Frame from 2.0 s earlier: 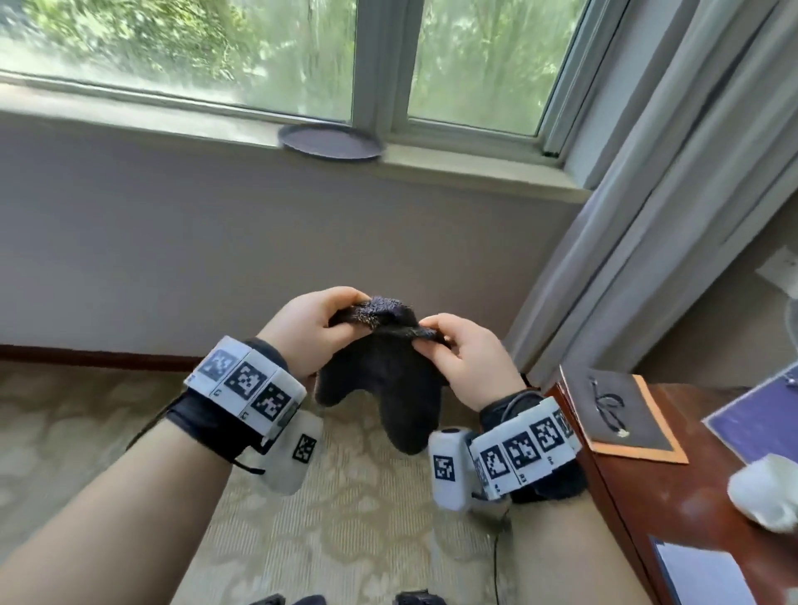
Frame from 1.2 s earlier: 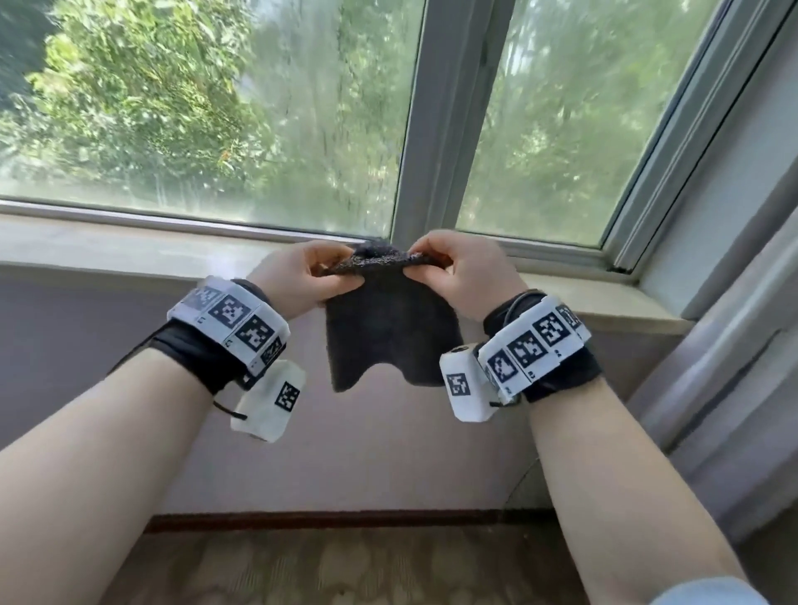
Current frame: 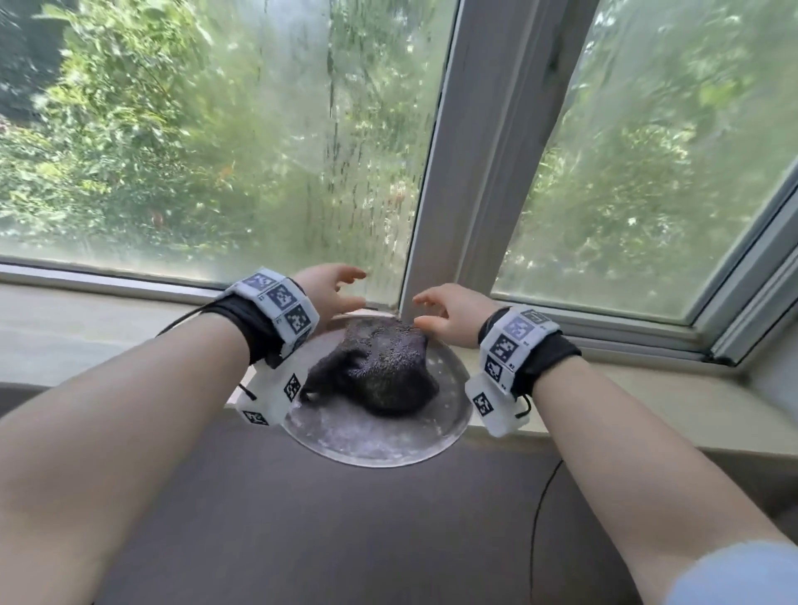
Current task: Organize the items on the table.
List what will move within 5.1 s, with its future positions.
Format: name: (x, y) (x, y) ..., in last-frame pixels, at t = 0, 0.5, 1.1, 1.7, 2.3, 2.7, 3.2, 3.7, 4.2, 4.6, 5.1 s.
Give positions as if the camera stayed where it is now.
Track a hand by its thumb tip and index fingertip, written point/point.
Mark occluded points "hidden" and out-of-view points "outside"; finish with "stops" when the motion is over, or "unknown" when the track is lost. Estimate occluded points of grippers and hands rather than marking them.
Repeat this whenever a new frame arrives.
left hand: (371, 302)/(367, 273) (546, 541)/(566, 458) unknown
right hand: (412, 321)/(413, 300) (608, 600)/(623, 505) unknown

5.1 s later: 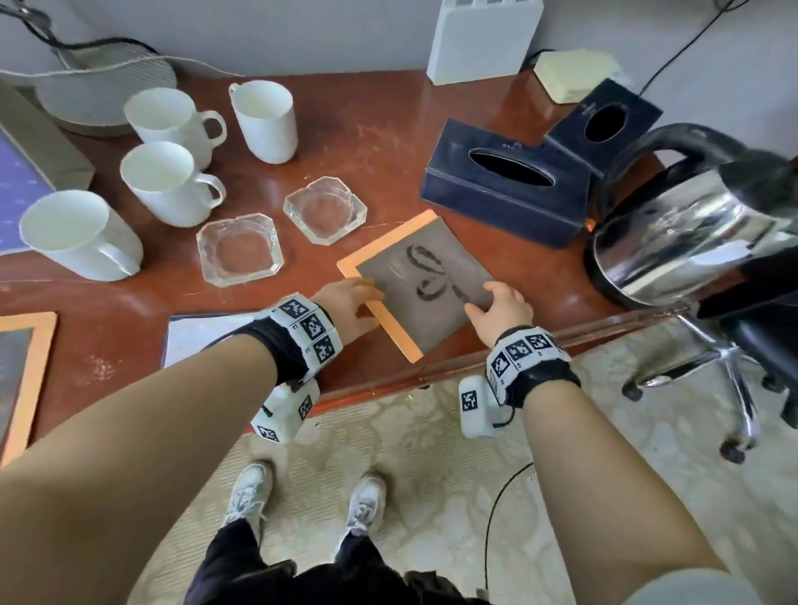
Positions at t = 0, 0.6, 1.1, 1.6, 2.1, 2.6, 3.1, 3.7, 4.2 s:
gray booklet with orange border: (421, 283) (431, 271) (265, 174) outside outside outside outside stops
white mug: (81, 234) (81, 234) (81, 234) (81, 234) (81, 234) (81, 234) (81, 234) (92, 235) (106, 229)
white mug: (168, 183) (168, 183) (168, 183) (168, 183) (168, 183) (168, 183) (168, 183) (164, 184) (185, 196)
left hand: (377, 316)/(383, 290) (405, 334)/(393, 278) (206, 275)/(203, 251) outside outside outside outside (76, 261)/(62, 170) (123, 231)/(106, 179)
right hand: (468, 303)/(484, 284) (489, 295)/(485, 290) (271, 304)/(263, 260) outside/(25, 340) outside/(23, 401) outside/(12, 396) outside/(16, 351) (141, 196)/(158, 144) (188, 203)/(148, 149)

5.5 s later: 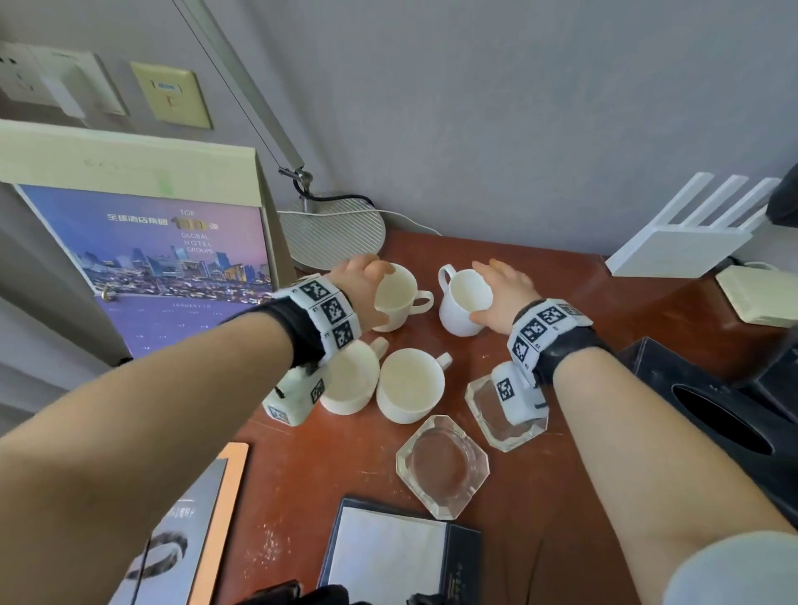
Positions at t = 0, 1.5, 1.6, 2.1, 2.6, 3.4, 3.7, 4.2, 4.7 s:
white mug: (393, 297) hidden (347, 312) stops
white mug: (465, 302) (423, 323) stops
glass ashtray: (441, 465) (441, 465) (441, 465) (460, 455) (477, 450) (483, 374) (479, 365) stops
glass ashtray: (501, 412) (501, 412) (501, 412) (501, 412) (537, 415) (535, 368) (533, 365) (541, 367) (541, 367)
notepad in dark holder: (399, 555) (399, 555) (399, 555) (399, 555) (399, 555) (399, 555) (399, 555) (399, 555) (396, 577)
left hand: (388, 317)/(391, 262) (422, 329)/(418, 279) (446, 350)/(441, 310) (470, 482)/(454, 438) (469, 495)/(496, 449) (507, 390)/(466, 353) (502, 380)/(462, 344) (494, 461)/(497, 427) (356, 586)/(366, 502)
right hand: (472, 314)/(475, 260) (483, 335)/(477, 319) (497, 371)/(494, 348) (507, 459)/(475, 384) (554, 450)/(517, 389) (546, 407)/(518, 347) (543, 406)/(517, 346) (531, 419)/(522, 357) (490, 529)/(479, 468)

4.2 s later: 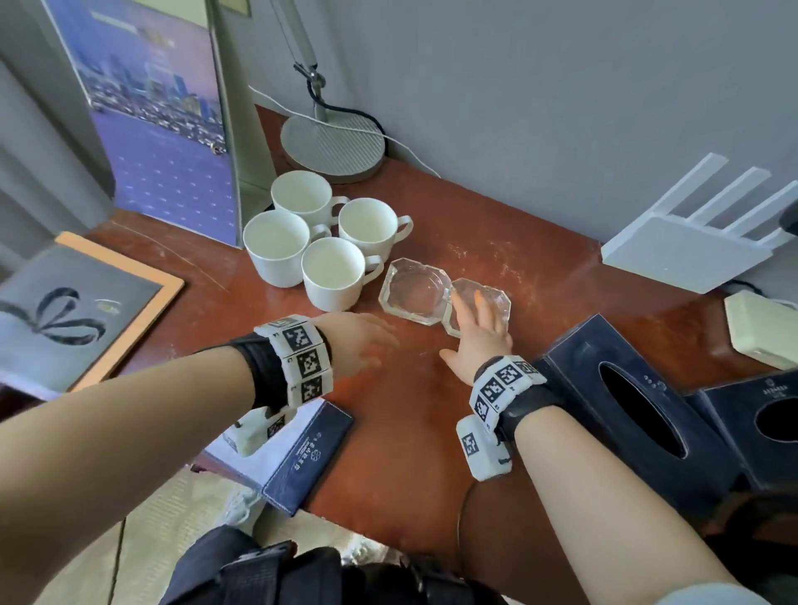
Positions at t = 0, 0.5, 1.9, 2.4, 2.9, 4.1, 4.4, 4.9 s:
notepad in dark holder: (284, 449) (277, 430) (189, 395) (207, 392) stops
left hand: (380, 357)/(401, 337) (221, 415)/(261, 360) (164, 410)/(193, 346) (402, 519)/(436, 439) outside outside outside outside
right hand: (443, 348)/(454, 288) (358, 418)/(373, 369) (261, 415)/(275, 386) outside/(570, 553) outside outside outside outside

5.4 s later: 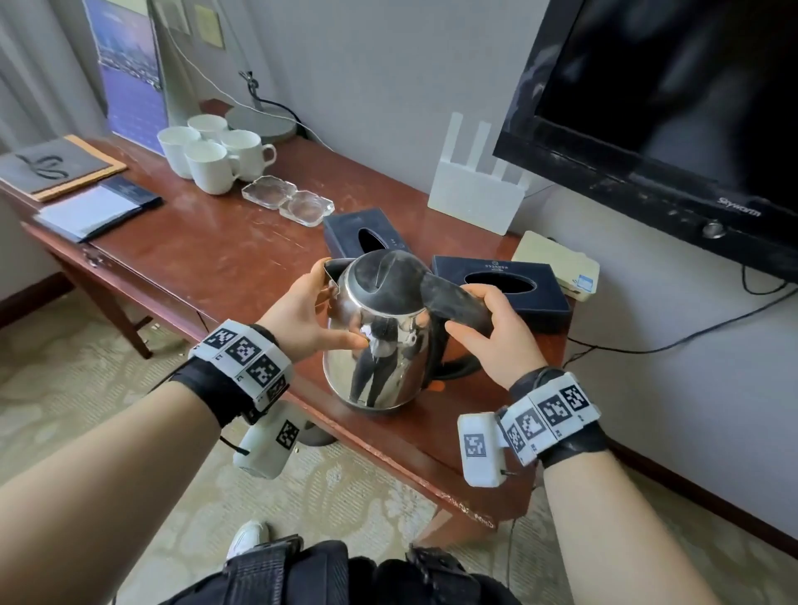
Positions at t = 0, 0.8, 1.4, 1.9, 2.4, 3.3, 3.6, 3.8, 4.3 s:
steel electric kettle: (380, 329) (248, 158) (270, 84) (298, 82) (294, 125) stops
left hand: (371, 348)/(361, 270) (190, 114)/(196, 58) (218, 32)/(233, 8) (260, 51)/(277, 15) (264, 94)/(278, 62) (294, 101)/(307, 67) (327, 190)/(351, 169) (333, 232)/(358, 215) (346, 258)/(371, 241)
right hand: (445, 323)/(455, 292) (274, 109)/(274, 63) (283, 33)/outside (302, 44)/(309, 23) (304, 96)/(312, 81) (330, 149)/(345, 132) (370, 248)/(386, 240) (364, 294)/(385, 280) (382, 291)/(399, 270)

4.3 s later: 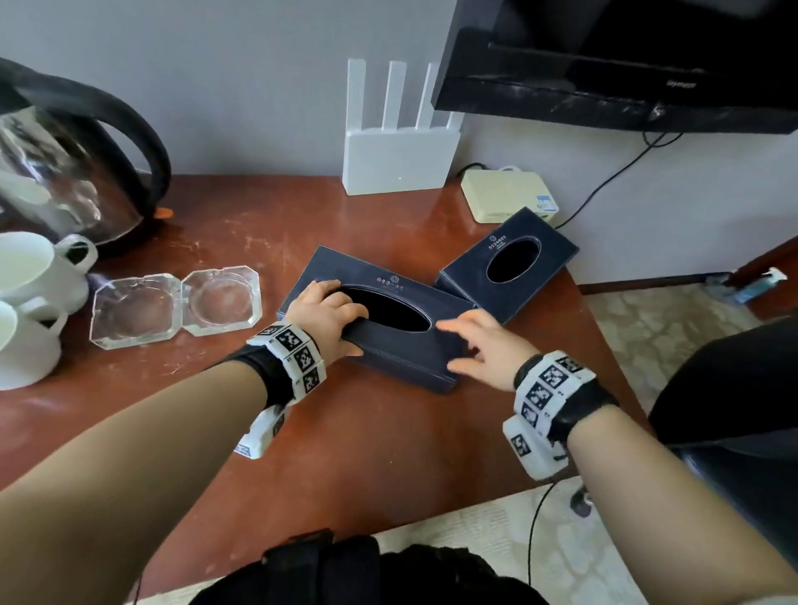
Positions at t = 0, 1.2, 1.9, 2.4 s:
navy tissue box: (380, 317) (411, 272) (400, 242) (400, 242)
navy tissue box: (509, 264) (512, 331) (409, 325) (408, 316)
left hand: (367, 347)/(371, 301) (409, 300)/(389, 263) (356, 335)/(320, 292) (344, 322)/(324, 279)
right hand: (451, 363)/(438, 320) (498, 387)/(479, 337) (451, 307)/(461, 260) (459, 290)/(478, 252)

